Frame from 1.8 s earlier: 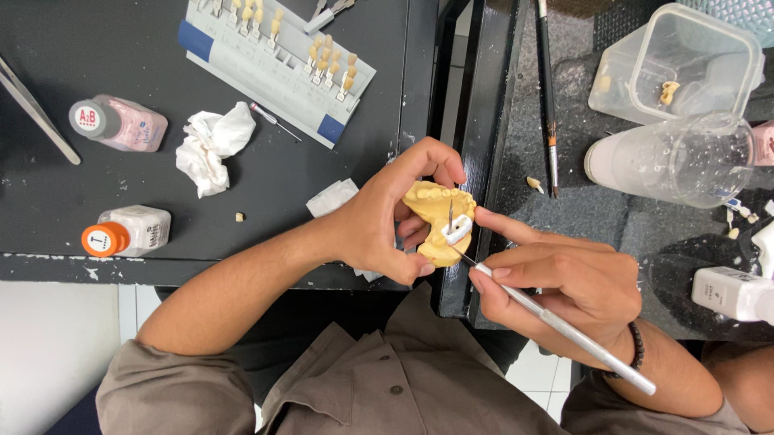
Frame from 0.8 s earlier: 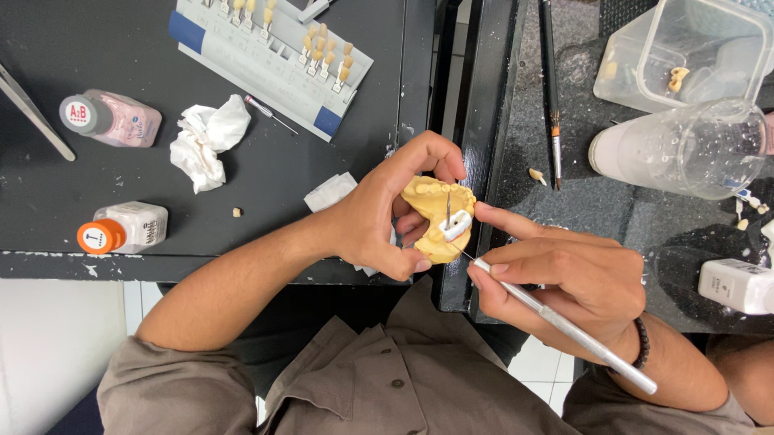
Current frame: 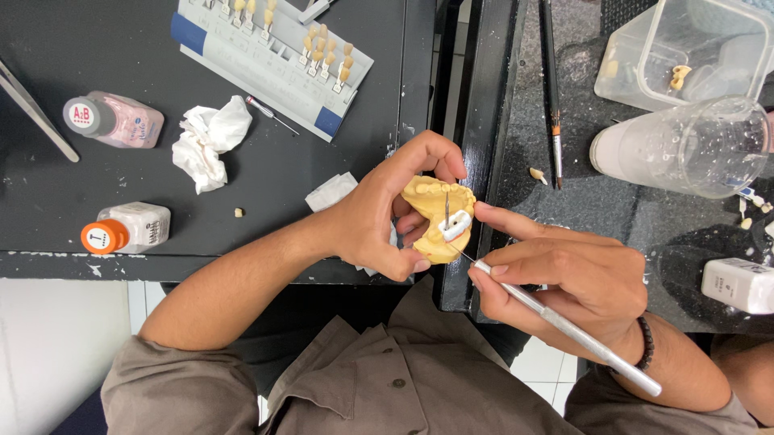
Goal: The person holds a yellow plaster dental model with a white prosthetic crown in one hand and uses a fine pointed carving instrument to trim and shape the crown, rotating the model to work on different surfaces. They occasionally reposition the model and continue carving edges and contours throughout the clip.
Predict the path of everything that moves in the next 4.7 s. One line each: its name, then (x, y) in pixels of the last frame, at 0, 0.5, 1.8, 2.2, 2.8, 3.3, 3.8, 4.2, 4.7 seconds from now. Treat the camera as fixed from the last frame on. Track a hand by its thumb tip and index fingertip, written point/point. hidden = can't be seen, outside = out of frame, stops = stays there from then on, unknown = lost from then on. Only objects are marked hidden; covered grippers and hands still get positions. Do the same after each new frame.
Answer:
yellow plaster dental model with white crown: (444, 217) (443, 215) (415, 214) (414, 217) (421, 208) stops
silver carving knife: (560, 321) (562, 322) (616, 303) (609, 298) (572, 302) (560, 300) (556, 298) stops
left hand: (420, 264)/(457, 176) (419, 264)/(450, 177) (453, 231)/(410, 179) (456, 240)/(410, 180) (454, 228)/(421, 176) (453, 230)/(418, 180) stops
right hand: (473, 268)/(499, 265) (479, 267)/(501, 263) (550, 240)/(576, 242) (542, 233)/(570, 232) (486, 254)/(500, 247) (476, 255)/(495, 245) stops

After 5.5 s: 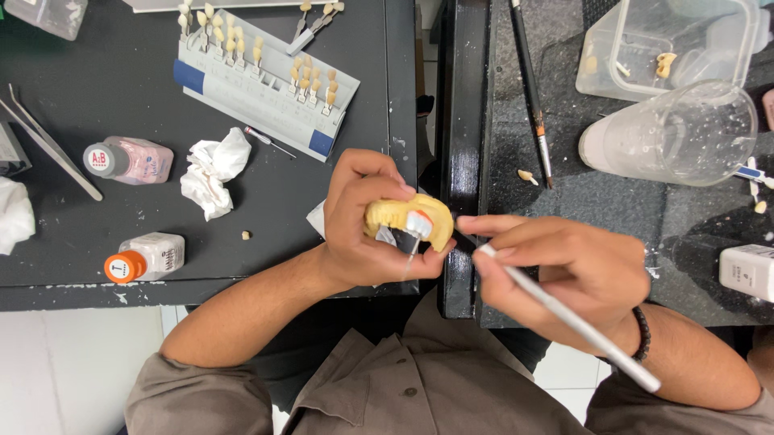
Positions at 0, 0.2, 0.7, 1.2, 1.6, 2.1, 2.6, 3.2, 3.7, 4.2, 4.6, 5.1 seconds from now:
yellow plaster dental model with white crown: (412, 217) (430, 270) (431, 252) (408, 191) (410, 223) (428, 209) (459, 194) (419, 221) (421, 223) (417, 212) (420, 204) (416, 205)
silver carving knife: (559, 309) (587, 248) (581, 235) (574, 250) (534, 259) (565, 253) (589, 218) (543, 246) (549, 245) (584, 241) (543, 289) (523, 295)
left hand: (446, 241)/(403, 192) (450, 289)/(436, 236) (445, 298)/(443, 224) (443, 239)/(409, 161) (447, 256)/(406, 188) (452, 270)/(428, 167) (424, 232)/(440, 153) (376, 237)/(442, 174) (378, 247)/(441, 176) (397, 253)/(430, 170) (391, 233)/(431, 164) (387, 231)/(429, 165)
right hand: (483, 250)/(506, 244) (513, 206)/(536, 207) (518, 199)/(539, 200) (508, 213)/(523, 205) (468, 233)/(467, 203) (481, 219)/(488, 191) (510, 181)/(516, 161) (469, 236)/(479, 202) (478, 235)/(494, 198) (566, 228)/(520, 194) (480, 255)/(496, 231) (459, 271)/(464, 246)

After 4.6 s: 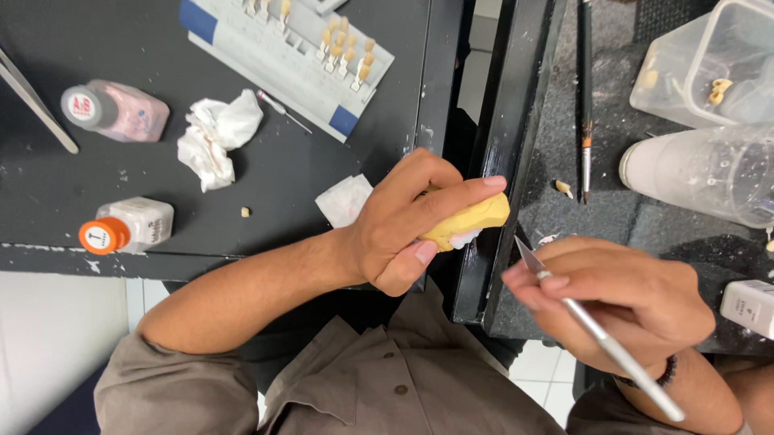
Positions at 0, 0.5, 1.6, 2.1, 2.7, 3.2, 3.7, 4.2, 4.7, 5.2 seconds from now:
silver carving knife: (599, 330) (574, 332) (547, 323) (545, 324) (543, 325) (541, 323) stops
right hand: (525, 280)/(553, 261) (497, 293)/(512, 271) (483, 267)/(505, 257) (480, 268)/(501, 259) (479, 271)/(501, 261) stops

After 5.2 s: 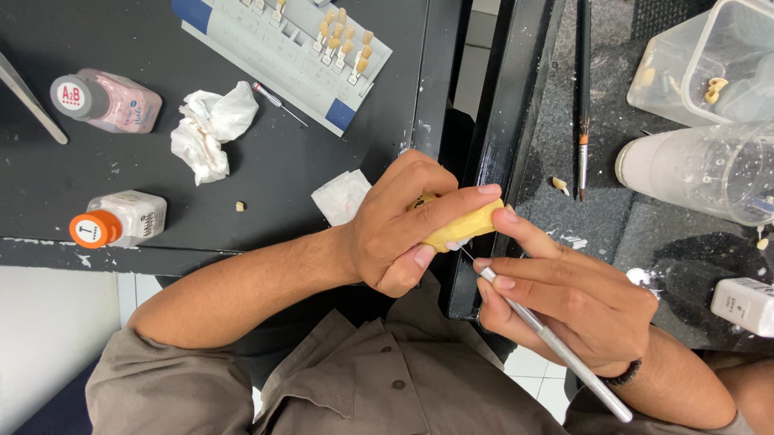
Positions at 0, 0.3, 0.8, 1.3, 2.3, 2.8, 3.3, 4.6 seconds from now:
silver carving knife: (545, 335) (547, 334) (560, 334) (630, 275) (551, 332) stops
left hand: (427, 247)/(483, 187) (425, 245)/(483, 186) (420, 236)/(472, 171) (433, 225)/(475, 136) (430, 246)/(480, 181) stops
right hand: (482, 277)/(505, 270) (483, 278)/(505, 272) (505, 280)/(523, 269) (563, 230)/(586, 226) (481, 274)/(505, 270) (477, 275)/(503, 269) (476, 275)/(501, 269) (476, 280)/(500, 275)

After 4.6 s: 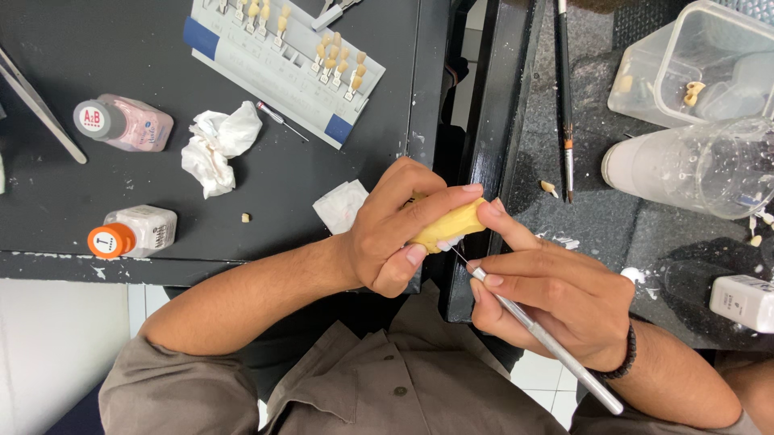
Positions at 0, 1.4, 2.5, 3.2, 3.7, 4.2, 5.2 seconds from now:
yellow plaster dental model with white crown: (449, 225) (448, 206) (452, 216) (449, 216) (444, 214) (437, 183) (436, 172)
silver carving knife: (538, 331) (547, 317) (535, 323) (537, 320) (567, 317) (582, 283) (627, 254)
left hand: (421, 249)/(467, 187) (417, 231)/(456, 163) (423, 245)/(468, 179) (424, 242)/(466, 178) (407, 205)/(465, 177) (399, 165)/(459, 150) (462, 211)/(412, 115)
right hand: (469, 281)/(491, 275) (488, 261)/(508, 256) (472, 266)/(489, 259) (472, 267)/(489, 258) (503, 260)/(526, 252) (531, 237)/(554, 227) (574, 201)/(561, 173)

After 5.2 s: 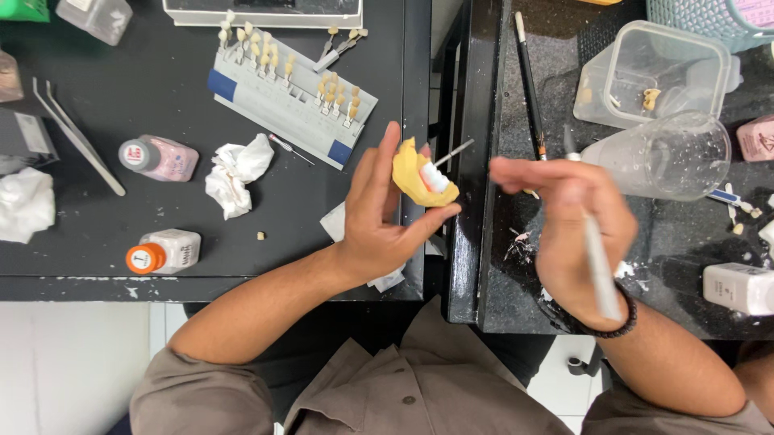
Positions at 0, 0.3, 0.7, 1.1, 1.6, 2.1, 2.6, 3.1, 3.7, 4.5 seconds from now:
yellow plaster dental model with white crown: (423, 176) (429, 201) (452, 205) (465, 198) (472, 216) (455, 231) (451, 210) (442, 204) (438, 225) (440, 200)
silver carving knife: (590, 230) (509, 235) (531, 235) (541, 234) (541, 233) (531, 245) (554, 231) (577, 251) (568, 279) (548, 282)
left hand: (451, 211)/(398, 129) (449, 228)/(411, 165) (459, 240)/(430, 177) (449, 227)/(426, 155) (456, 251)/(421, 131) (437, 255)/(478, 190) (439, 252)/(474, 181) (443, 247)/(462, 177) (421, 249)/(474, 216) (448, 243)/(459, 167)
right hand: (540, 189)/(527, 166) (440, 238)/(459, 190) (457, 232)/(484, 195) (467, 222)/(497, 185) (463, 232)/(498, 186) (463, 244)/(482, 199) (470, 230)/(503, 184) (540, 223)/(512, 187) (511, 233)/(528, 225) (486, 244)/(506, 239)

